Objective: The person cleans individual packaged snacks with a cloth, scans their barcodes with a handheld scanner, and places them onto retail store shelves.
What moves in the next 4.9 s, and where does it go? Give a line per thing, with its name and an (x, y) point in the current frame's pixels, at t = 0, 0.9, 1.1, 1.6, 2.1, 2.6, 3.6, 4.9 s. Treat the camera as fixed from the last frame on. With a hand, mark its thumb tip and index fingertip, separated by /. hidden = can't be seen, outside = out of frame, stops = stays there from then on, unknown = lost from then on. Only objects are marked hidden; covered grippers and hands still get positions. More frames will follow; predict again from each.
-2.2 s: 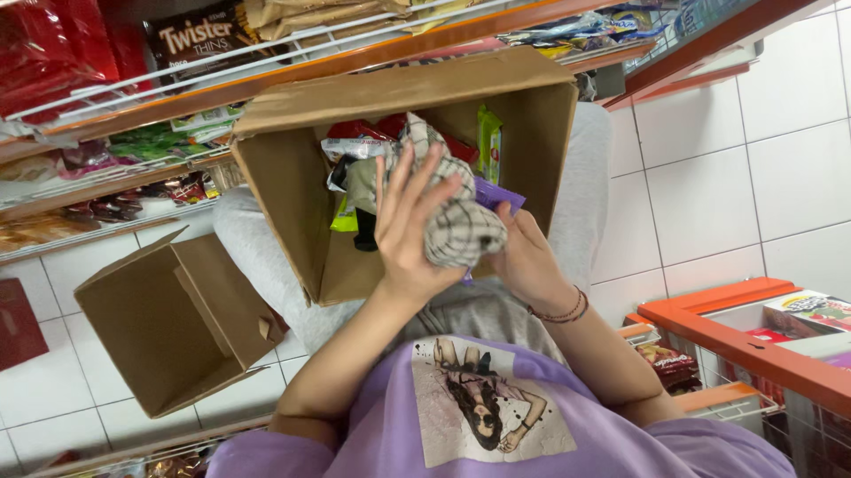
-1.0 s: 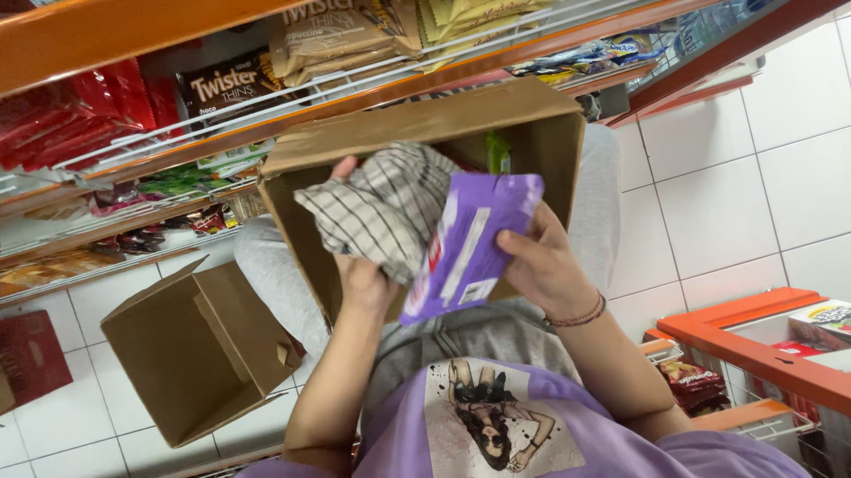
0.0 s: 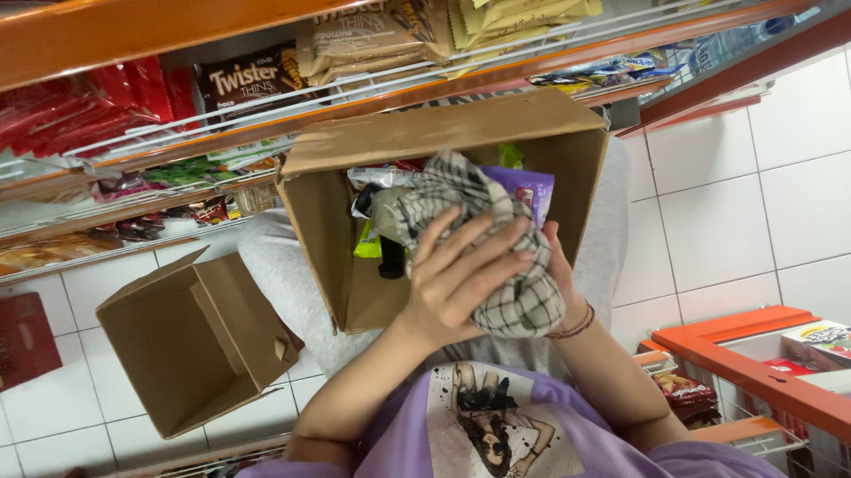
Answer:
purple Nabati wafer pack: (521, 199) (548, 226) (537, 237) (497, 246) (530, 243) (520, 209) (568, 207) (465, 182)
checkered cloth: (485, 246) (506, 222) stops
black barcode scanner: (386, 246) (386, 246) (386, 246) (386, 228) (389, 243) (510, 312) (438, 247) hidden
olive green cloth: (390, 212) (392, 210) (438, 193) (438, 193) (438, 193) (438, 193) (438, 193) hidden
left hand: (537, 310)/(526, 251) (402, 226)/(390, 214) (407, 242)/(386, 242) (421, 242)/(349, 197) (410, 294)/(406, 243) (517, 365)/(514, 305) (450, 293)/(429, 251) (431, 214)/(426, 165)
right hand: (556, 223)/(494, 218) (577, 213)/(507, 190) (572, 223)/(499, 212) (514, 283)/(504, 206) (582, 239)/(583, 213) (603, 212)/(573, 182) (668, 226)/(624, 188) (508, 308)/(503, 287)

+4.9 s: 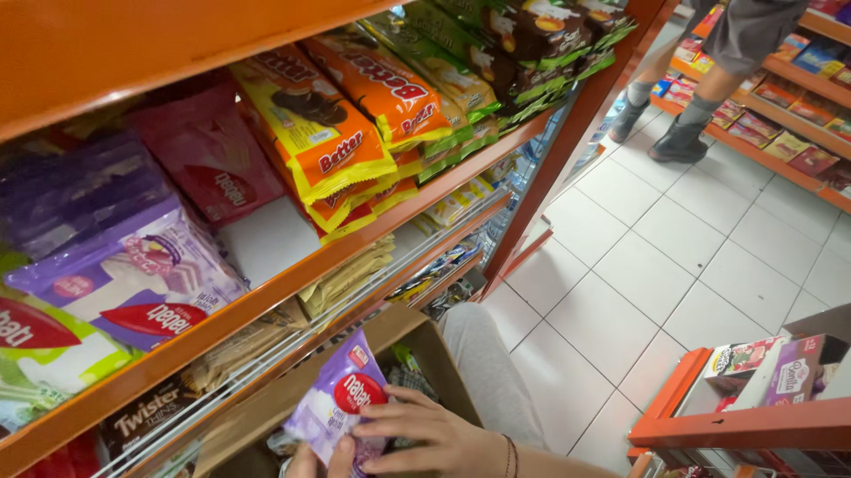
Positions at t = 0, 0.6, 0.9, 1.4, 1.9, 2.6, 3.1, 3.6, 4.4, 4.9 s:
purple Nabati wafer pack: (340, 402) (344, 348) (301, 271) (246, 271) (262, 266) (242, 260) (247, 254) (250, 249) stops
left hand: (345, 440)/(325, 403) (280, 407)/(233, 372) (202, 328)/(138, 294) (221, 315)/(158, 283) (243, 301)/(193, 296) (232, 315)/(189, 303) (241, 312)/(199, 293) (262, 308)/(198, 288) (283, 312)/(245, 280) (283, 351)/(259, 328)
right hand: outside/(371, 467) (365, 357)/(373, 297) (312, 289)/(341, 254) (275, 278)/(278, 244) (289, 262)/(298, 241) (273, 289)/(263, 245) (257, 303)/(259, 244) (284, 305)/(276, 262) (298, 310)/(285, 274) (292, 340)/(285, 294)

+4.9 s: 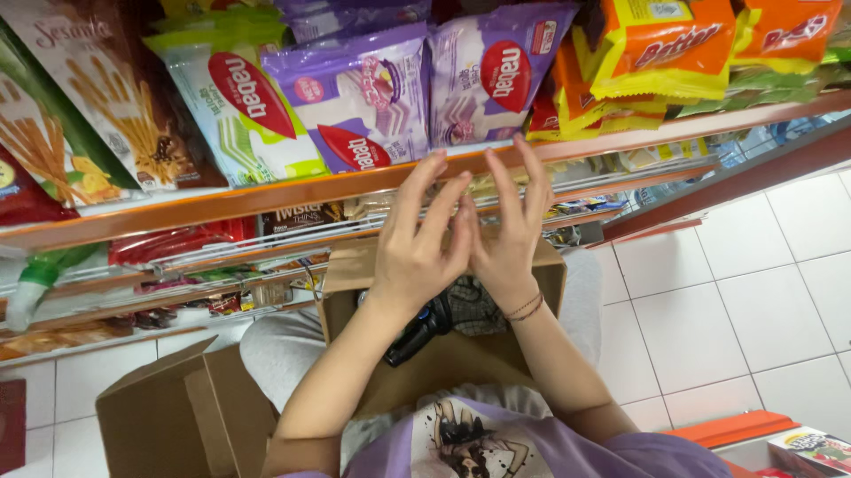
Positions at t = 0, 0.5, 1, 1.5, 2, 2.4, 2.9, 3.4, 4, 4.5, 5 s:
Sesame Stick snack pack: (395, 285) (395, 285) (369, 277) (384, 280) (415, 327) (416, 340) (460, 296) (416, 303) (283, 346) (143, 231) (34, 71)
left hand: (459, 208)/(460, 173) (372, 307)/(370, 297) (392, 284)/(395, 263) (378, 286)/(380, 279) (400, 339)/(415, 321) (392, 326)/(386, 279) (397, 317)/(399, 313) (355, 327)/(347, 290) (275, 315)/(273, 315) (194, 301)/(141, 255) (84, 177)/(25, 134)
right hand: (465, 200)/(492, 152) (476, 286)/(477, 270) (442, 311)/(434, 299) (446, 309)/(440, 295) (443, 320)/(423, 309) (447, 366)/(424, 334) (507, 315)/(463, 285) (423, 339)/(431, 288) (319, 385)/(325, 316) (239, 296)/(203, 221) (139, 173)/(131, 109)

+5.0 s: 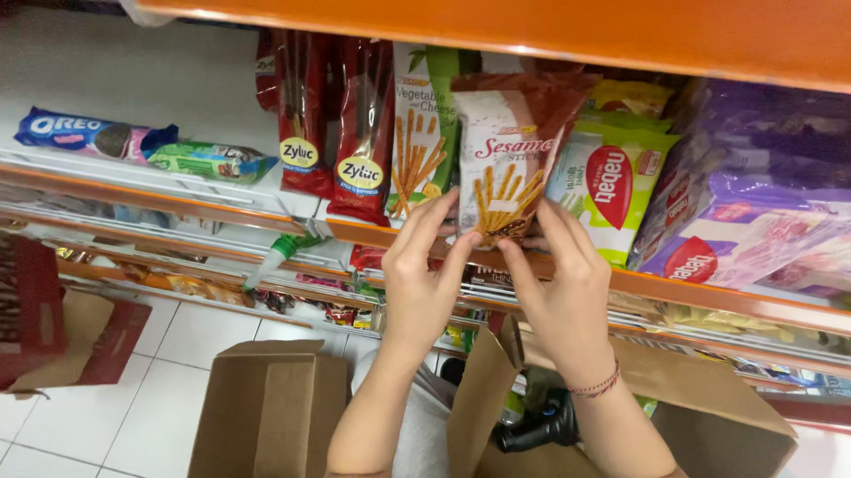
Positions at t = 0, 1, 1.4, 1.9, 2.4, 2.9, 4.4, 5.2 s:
red Zyluc snack pack: hidden hidden hidden hidden hidden (597, 383) outside outside
olive green cloth: (566, 376) (566, 376) (566, 376) (566, 376) (566, 376) (566, 376) (566, 376) (609, 402)
left hand: (472, 232)/(455, 187) (474, 211)/(464, 183) (472, 215)/(453, 171) (498, 270)/(478, 227) (567, 455)/(568, 437) (578, 414)/(564, 407) (582, 378)/(571, 358) (606, 403)/(598, 394)
right hand: (504, 241)/(536, 196) (504, 224)/(533, 182) (504, 223)/(531, 183) (519, 231)/(554, 202) (609, 417)/(615, 403) (662, 442)/(653, 428) (676, 466)/(677, 458) (704, 464)/(684, 455)

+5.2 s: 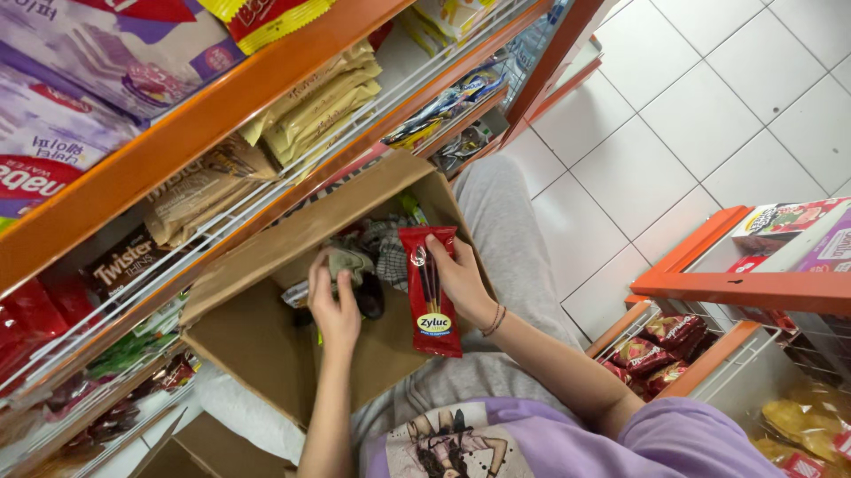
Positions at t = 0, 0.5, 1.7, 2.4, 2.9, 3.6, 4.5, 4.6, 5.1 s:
checkered cloth: (386, 252) (386, 252) (386, 252) (386, 252) (386, 252) (386, 252) (386, 252) (386, 252) (410, 248)
red Zyluc snack pack: (432, 289) (394, 273) (396, 265) (437, 264) (436, 247) (397, 284) (480, 223) (483, 230) (518, 240)
olive green cloth: (348, 263) (408, 314) (429, 294) (353, 328) (386, 339) (342, 302) (348, 320) (337, 307) (337, 307)
left hand: (343, 268)/(339, 265) (433, 337)/(408, 329) (427, 336)/(443, 305) (375, 371)/(338, 280) (401, 370)/(412, 345) (370, 312)/(337, 270) (351, 312)/(348, 266) (352, 292)/(347, 254) (417, 269)/(415, 239)
right hand: (431, 240)/(421, 245) (400, 269)/(375, 262) (417, 231)/(367, 221) (520, 187)/(460, 183) (480, 209)/(431, 194) (420, 269)/(384, 262) (569, 187)/(513, 165) (555, 196)/(513, 178) (569, 206)/(551, 186)

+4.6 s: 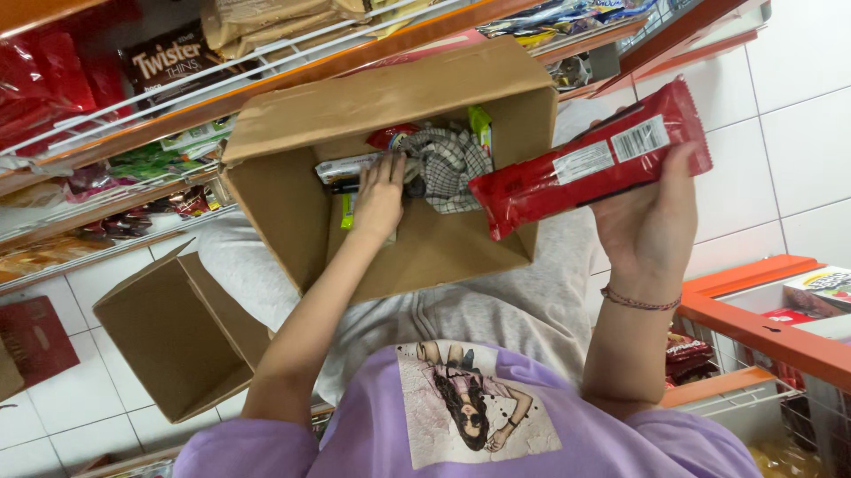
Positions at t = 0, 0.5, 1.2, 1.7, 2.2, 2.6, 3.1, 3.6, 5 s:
checkered cloth: (449, 167) (468, 163) (482, 214) (380, 201) (429, 223) (397, 223) (439, 200) (461, 201) (460, 223)
red Zyluc snack pack: (589, 159) (615, 186) (520, 163) (441, 220) (429, 161) (509, 141) (494, 144) (478, 146) (534, 175)
left hand: (394, 189)/(401, 147) (463, 189)/(472, 156) (488, 265)/(476, 198) (414, 205)/(363, 146) (434, 255)/(453, 219) (399, 247)/(412, 213) (466, 271)/(444, 177) (470, 252)/(479, 190) (414, 213)/(441, 195)
right hand: (696, 145)/(648, 110) (693, 166)/(680, 136) (534, 170)/(515, 129) (442, 203)/(407, 189) (474, 130)/(422, 104) (608, 100)/(546, 68) (469, 151)/(462, 156) (506, 176)/(463, 117) (562, 163)/(526, 123)

